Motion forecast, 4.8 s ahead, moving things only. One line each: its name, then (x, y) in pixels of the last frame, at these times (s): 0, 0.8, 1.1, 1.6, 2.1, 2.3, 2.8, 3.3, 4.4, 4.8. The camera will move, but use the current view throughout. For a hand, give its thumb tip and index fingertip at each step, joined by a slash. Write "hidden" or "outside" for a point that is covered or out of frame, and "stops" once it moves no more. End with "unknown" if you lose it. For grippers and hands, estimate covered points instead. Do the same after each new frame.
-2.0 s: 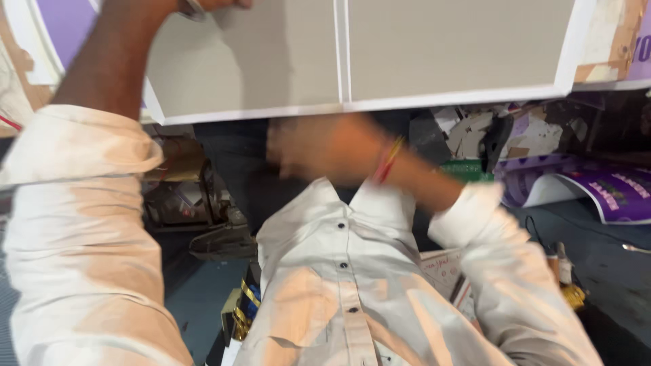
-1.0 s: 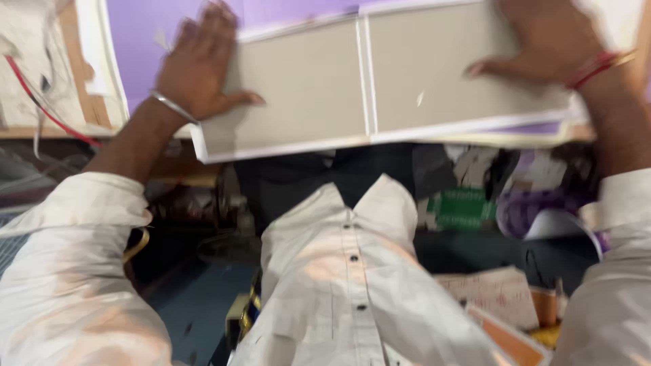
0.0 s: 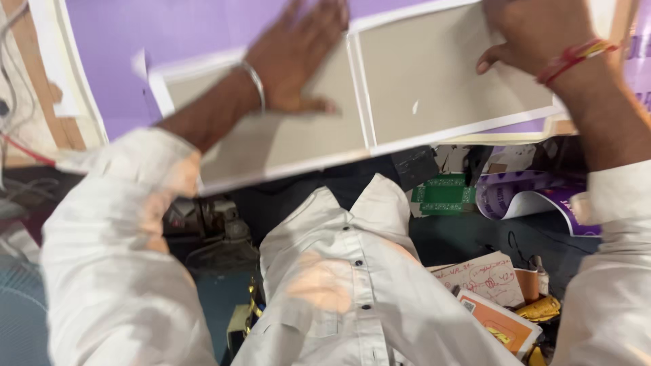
grey board book cover with white paper edges: (360, 89) (348, 75) (344, 74) (350, 76) (360, 80) (353, 88) (324, 161) (354, 143) (344, 125) (346, 123)
left hand: (332, 108)/(335, 24) (467, 107)/(482, 25) (354, 57)/(316, 10) (374, 102)/(346, 30) (257, 179)/(274, 168) (198, 159)/(183, 152) (212, 171)/(199, 152) (303, 12)/outside outside outside
right hand: (479, 68)/(504, 21) (470, 50)/(487, 23) (463, 59)/(480, 28) (465, 70)/(474, 23) (381, 76)/(384, 33) (293, 183)/(243, 136) (346, 224)/(350, 223) (417, 192)/(408, 175) outside outside

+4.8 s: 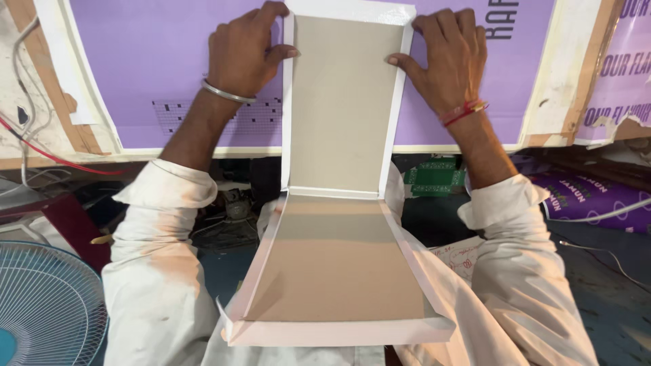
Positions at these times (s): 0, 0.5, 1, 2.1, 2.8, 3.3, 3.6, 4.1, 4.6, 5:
grey board book cover with white paper edges: (334, 193) (339, 198) (340, 204) (346, 216) outside (374, 61) (377, 184) (365, 192) stops
left hand: (299, 52)/(283, 14) (304, 53)/(296, 24) (308, 42)/(292, 14) (274, 215)/(276, 180) (275, 59)/(252, 42) (326, 137)/(349, 140) (311, 270)/(341, 235) (343, 50)/(316, 10) (338, 53)/(308, 12) (337, 52)/(311, 9)
right hand: (392, 66)/(422, 32) (401, 62)/(427, 33) (397, 57)/(418, 15) (398, 84)/(418, 47) (522, 122)/(536, 97) (423, 210)/(412, 195) (456, 95)/(466, 84) (461, 61)/(461, 35) (442, 61)/(451, 30) (438, 60)/(462, 55)

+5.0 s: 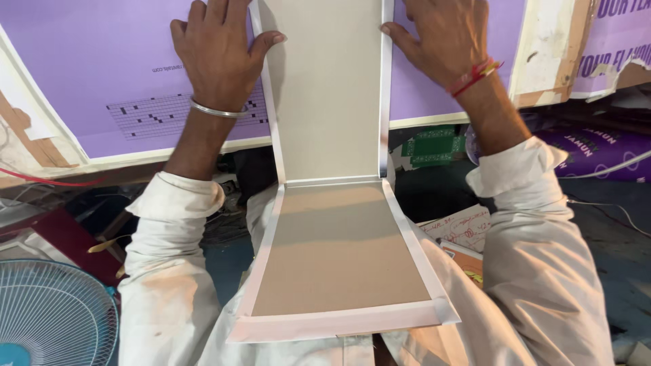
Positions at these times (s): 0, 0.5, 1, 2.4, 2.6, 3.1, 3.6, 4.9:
grey board book cover with white paper edges: (333, 181) (333, 184) (330, 190) (323, 210) (332, 118) hidden hidden hidden
left hand: (280, 39)/outside (277, 37)/(242, 33) (280, 45)/(260, 6) (292, 222)/(294, 187) (288, 144)/(283, 140) outside (433, 26)/(430, 15) (261, 29)/outside
right hand: (391, 30)/(415, 21) (392, 30)/(428, 32) (381, 40)/(408, 3) (382, 90)/(392, 52) (492, 60)/(518, 23) unknown

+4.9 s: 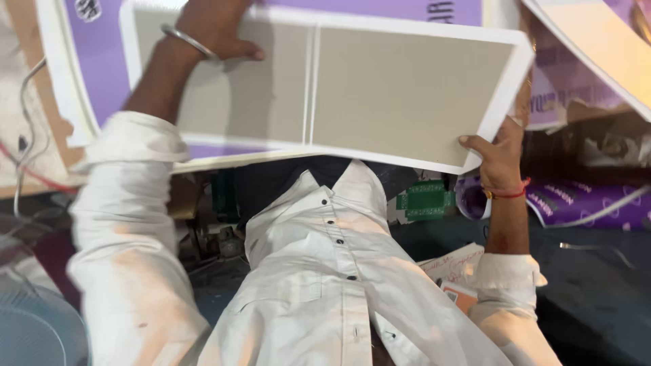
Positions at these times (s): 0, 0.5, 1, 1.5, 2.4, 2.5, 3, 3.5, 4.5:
grey board book cover with white paper edges: (312, 85) (300, 92) (302, 93) (300, 91) (303, 94) (301, 98) (305, 95) (301, 96) (312, 109)
left hand: (262, 54)/(252, 8) (238, 63)/(227, 30) (260, 89)/(234, 43) (207, 84)/(158, 36) (322, 122)/(332, 55) (329, 105)/(344, 51) (394, 64)/(394, 22) (353, 64)/(332, 1) (310, 179)/(312, 176)
right hand: (462, 140)/(468, 114) (384, 66)/(390, 7) (388, 63)/(388, 31) (384, 92)/(387, 30) (396, 92)/(388, 30) (397, 91)/(389, 29) (401, 90)/(415, 8) (400, 91)/(422, 15) (391, 86)/(384, 14)

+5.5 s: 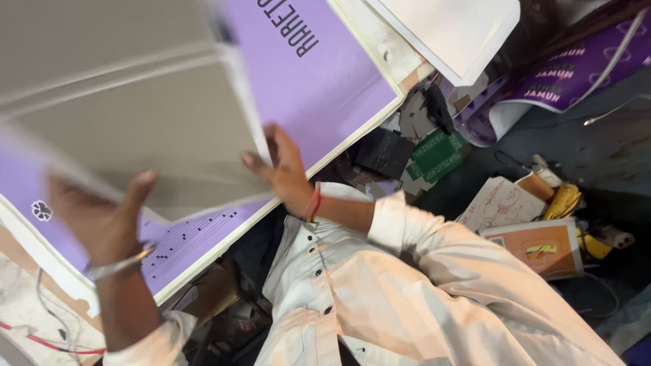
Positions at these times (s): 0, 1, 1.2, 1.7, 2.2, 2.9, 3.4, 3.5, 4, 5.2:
grey board book cover with white paper edges: (117, 73) (239, 158) (237, 164) (242, 170) (245, 159) (250, 166) (247, 167) (247, 169) (246, 180) (281, 221)
left hand: (142, 176)/(87, 159) (173, 172)/(148, 153) (187, 185)/(162, 162) (162, 227)/(95, 213) (219, 154)/(181, 117) (311, 154)/(304, 100) (217, 169)/(157, 146) (175, 193)/(111, 189) (342, 239)/(335, 227) (171, 191)/(169, 187)
right hand: (243, 155)/(250, 140) (295, 108)/(286, 76) (294, 105)/(289, 84) (316, 125)/(295, 76) (316, 113)/(280, 73) (320, 108)/(285, 76) (314, 123)/(298, 71) (319, 121)/(306, 73) (310, 127)/(293, 83) (330, 247)/(330, 234)

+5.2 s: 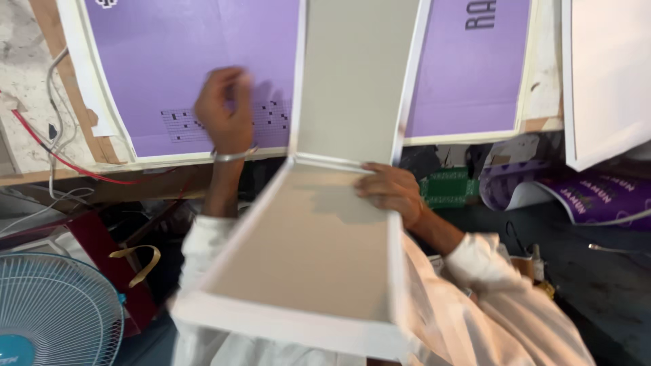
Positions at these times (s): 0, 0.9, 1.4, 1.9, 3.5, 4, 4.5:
grey board book cover with white paper edges: (341, 165) (346, 152) (336, 148) (355, 166) (347, 175) stops
left hand: (244, 77)/(242, 72) (307, 53)/(291, 48) outside/(299, 2) (287, 28)/(268, 15) (279, 33)/(254, 25) (272, 32)/(255, 46) (282, 36)/(271, 34)
right hand: (375, 213)/(379, 201) (378, 89)/(395, 39) (376, 80)/(387, 34) (382, 53)/(378, 34) (383, 36)/(395, 2) unknown

